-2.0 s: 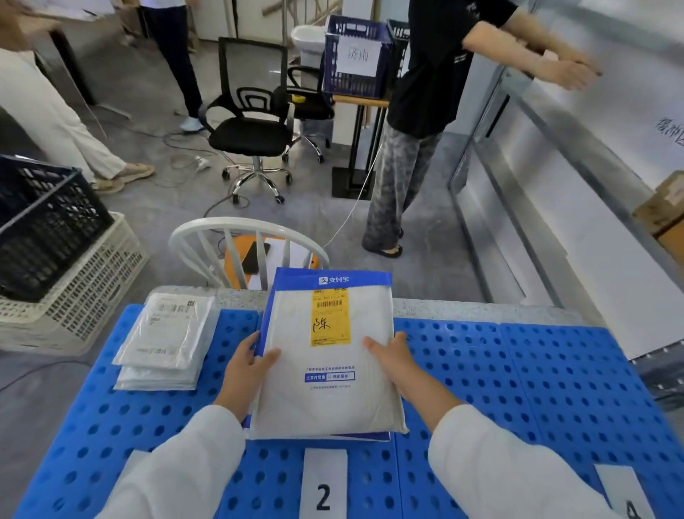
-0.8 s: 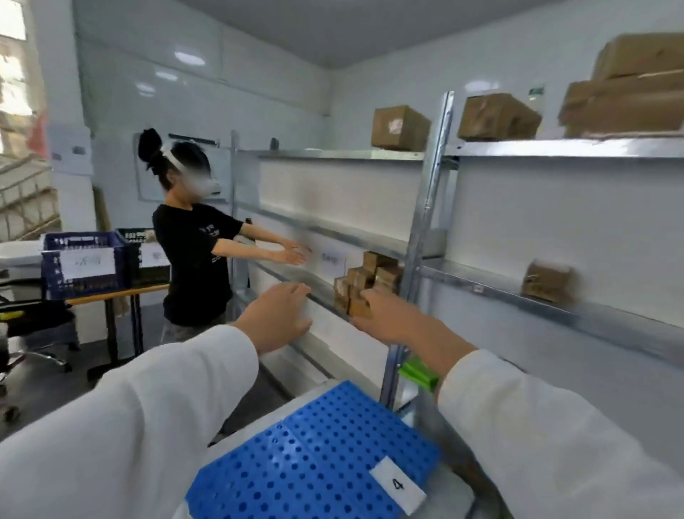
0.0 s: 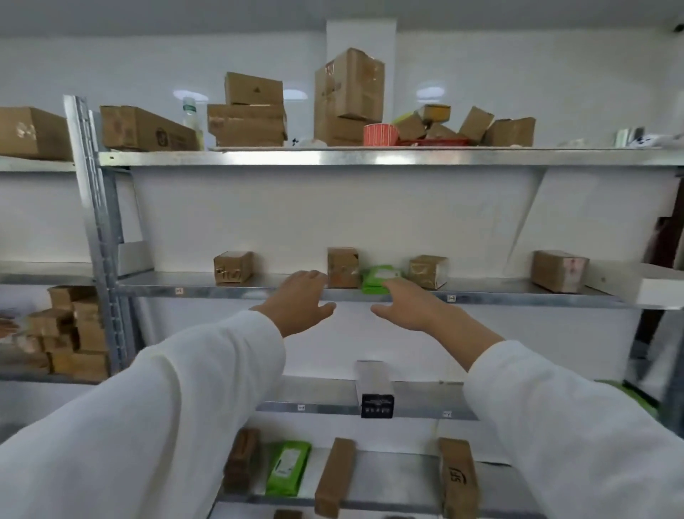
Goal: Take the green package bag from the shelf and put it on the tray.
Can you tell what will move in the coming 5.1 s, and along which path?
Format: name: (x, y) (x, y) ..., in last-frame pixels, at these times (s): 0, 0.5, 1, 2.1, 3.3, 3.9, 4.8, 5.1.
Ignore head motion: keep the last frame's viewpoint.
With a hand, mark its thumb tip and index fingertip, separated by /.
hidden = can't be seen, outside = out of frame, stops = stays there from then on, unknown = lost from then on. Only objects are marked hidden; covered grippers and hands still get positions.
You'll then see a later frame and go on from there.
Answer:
green package bags with white label: (378, 279) (378, 279) (378, 279) (382, 275) (381, 275) (331, 368) (55, 481) outside
left hand: (335, 299)/(329, 278) (378, 282)/(372, 272) (373, 274)/(371, 265) (375, 276)/(374, 277) (365, 283)/(367, 273) (314, 380)/(304, 364) outside outside
right hand: (370, 306)/(381, 291) (404, 285)/(416, 274) (386, 269)/(393, 271) (382, 280)/(384, 275) (392, 282)/(394, 276) (348, 371)/(337, 372) (92, 464)/(74, 467) outside

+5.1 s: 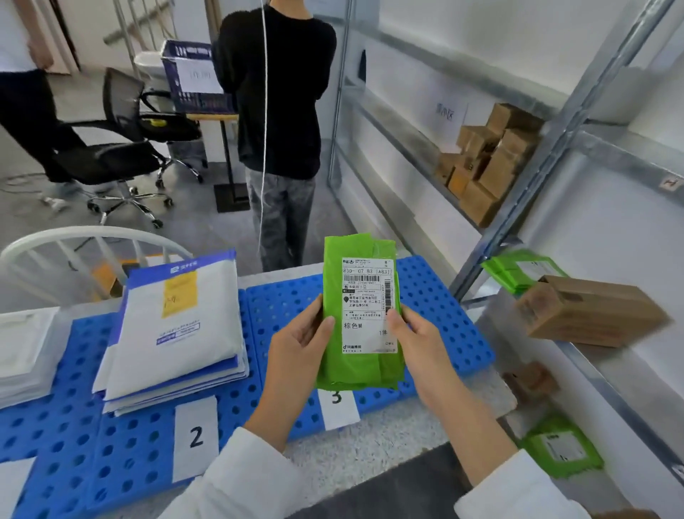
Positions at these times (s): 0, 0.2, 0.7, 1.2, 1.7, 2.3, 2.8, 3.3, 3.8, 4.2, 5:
green package bags with white label: (361, 312) (333, 304) (309, 287) (290, 298) (289, 300) (296, 279) stops
green package bags with white label: (526, 270) (526, 270) (526, 270) (526, 270) (526, 270) (526, 270) (526, 270) (526, 270) (530, 269) (517, 271) (521, 248)
left hand: (331, 320)/(322, 294) (310, 311)/(305, 289) (290, 297)/(289, 277) (280, 304)/(283, 291) (279, 307)/(277, 290) (331, 254)/(327, 246) (458, 226)/(465, 211) (520, 238)/(517, 232) (511, 252)/(506, 255) (507, 253)/(498, 259) (507, 238)/(512, 244)
right hand: (387, 308)/(376, 300) (360, 304)/(351, 299) (327, 291)/(322, 286) (302, 301)/(299, 299) (300, 305)/(295, 307) (349, 266)/(353, 249) (495, 240)/(506, 234) (552, 253)/(559, 254) (538, 265)/(561, 261) (529, 281)/(542, 264) (537, 243)/(542, 248)

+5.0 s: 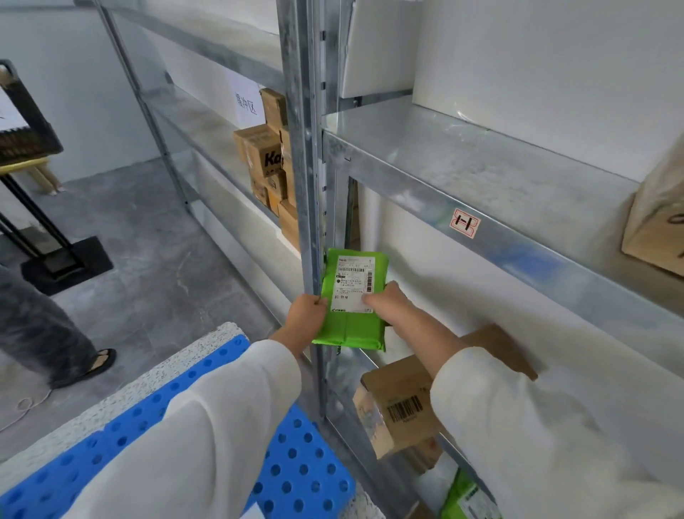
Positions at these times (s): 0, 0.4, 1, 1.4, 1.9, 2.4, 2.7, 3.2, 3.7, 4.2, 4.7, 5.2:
green package bags with white label: (353, 297) (342, 295) (161, 390) (64, 447) (81, 490) (88, 499) (102, 501) (102, 501) hidden hidden hidden hidden
left hand: (321, 302)/(321, 318) (296, 292)/(287, 316) (49, 464)/(78, 449) outside outside outside outside outside unknown
right hand: (361, 298)/(377, 292) (356, 292)/(363, 297) (150, 426)/(173, 404) (5, 508)/(49, 467) (50, 515)/(82, 482) outside/(90, 497) outside/(51, 498) outside unknown

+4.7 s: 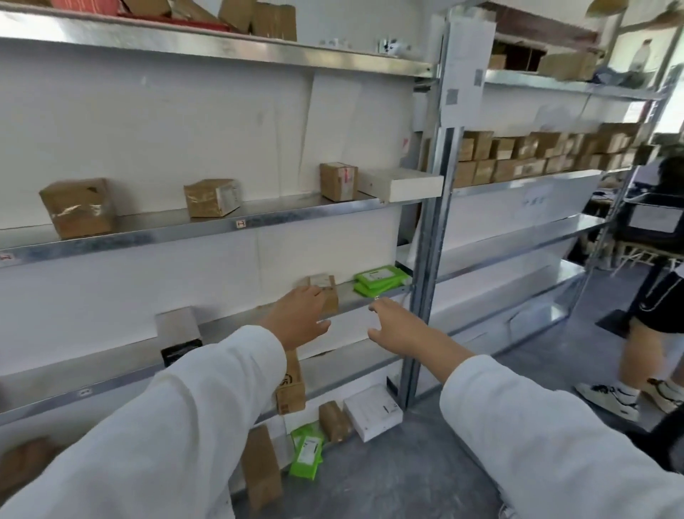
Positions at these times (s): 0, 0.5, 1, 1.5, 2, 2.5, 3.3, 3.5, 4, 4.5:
green package bags with white label: (381, 280) (381, 280) (381, 280) (381, 280) (382, 278) (383, 291) (384, 297) (388, 294) (371, 290) (316, 330)
left hand: (328, 315)/(325, 298) (366, 275)/(364, 263) (354, 268)/(353, 262) (361, 261)/(358, 256) (377, 259)/(372, 257) (379, 269)/(371, 268) (374, 280)/(374, 288) (380, 283)/(382, 285) (368, 278)/(372, 274) (324, 330)/(316, 327)
right hand: (367, 326)/(370, 305) (395, 287)/(400, 282) (382, 275)/(388, 266) (381, 272)/(386, 267) (393, 271)/(395, 269) (393, 281)/(394, 283) (391, 280)/(399, 279) (396, 279)/(403, 276) (385, 276)/(385, 277) (340, 314)/(335, 311)

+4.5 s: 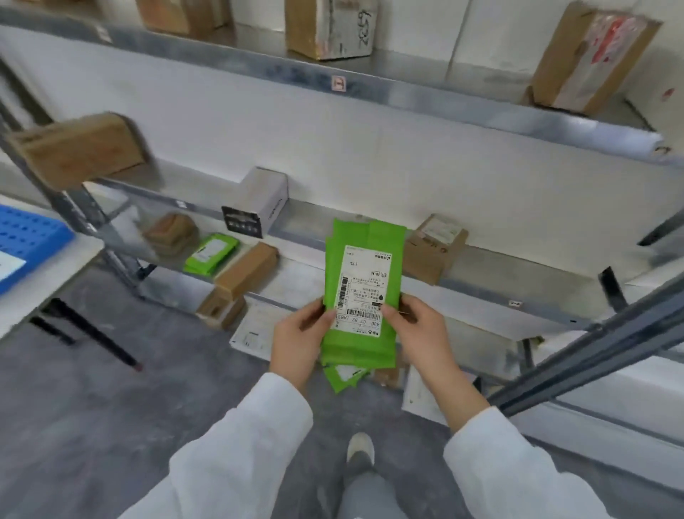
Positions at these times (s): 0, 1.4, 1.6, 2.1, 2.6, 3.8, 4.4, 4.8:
green package bags with white label: (362, 293) outside outside outside outside outside outside outside
left hand: (334, 313)/(333, 298) outside outside outside outside outside outside outside
right hand: (381, 307)/(382, 294) outside outside outside outside outside outside outside

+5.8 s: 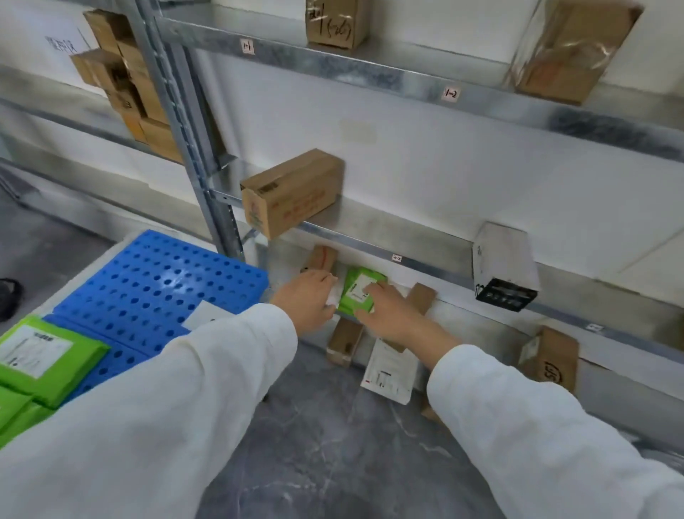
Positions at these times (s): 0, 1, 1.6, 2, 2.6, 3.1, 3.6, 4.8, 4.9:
green package bags with white label: (360, 290) (360, 290) (361, 289) (360, 292) (354, 290) (353, 295) (374, 310) outside outside
left hand: (337, 298)/(336, 272) (354, 280)/(351, 275) (344, 294)/(339, 293) (343, 295)/(342, 298) (343, 290)/(346, 297) (344, 293)/(343, 302) (360, 314)/(356, 311) outside outside
right hand: (356, 308)/(366, 290) (372, 287)/(377, 281) (366, 294)/(373, 297) (363, 297)/(368, 302) (360, 293)/(366, 297) (363, 296)/(364, 301) (384, 322)/(382, 321) outside/(3, 347) outside/(2, 346)

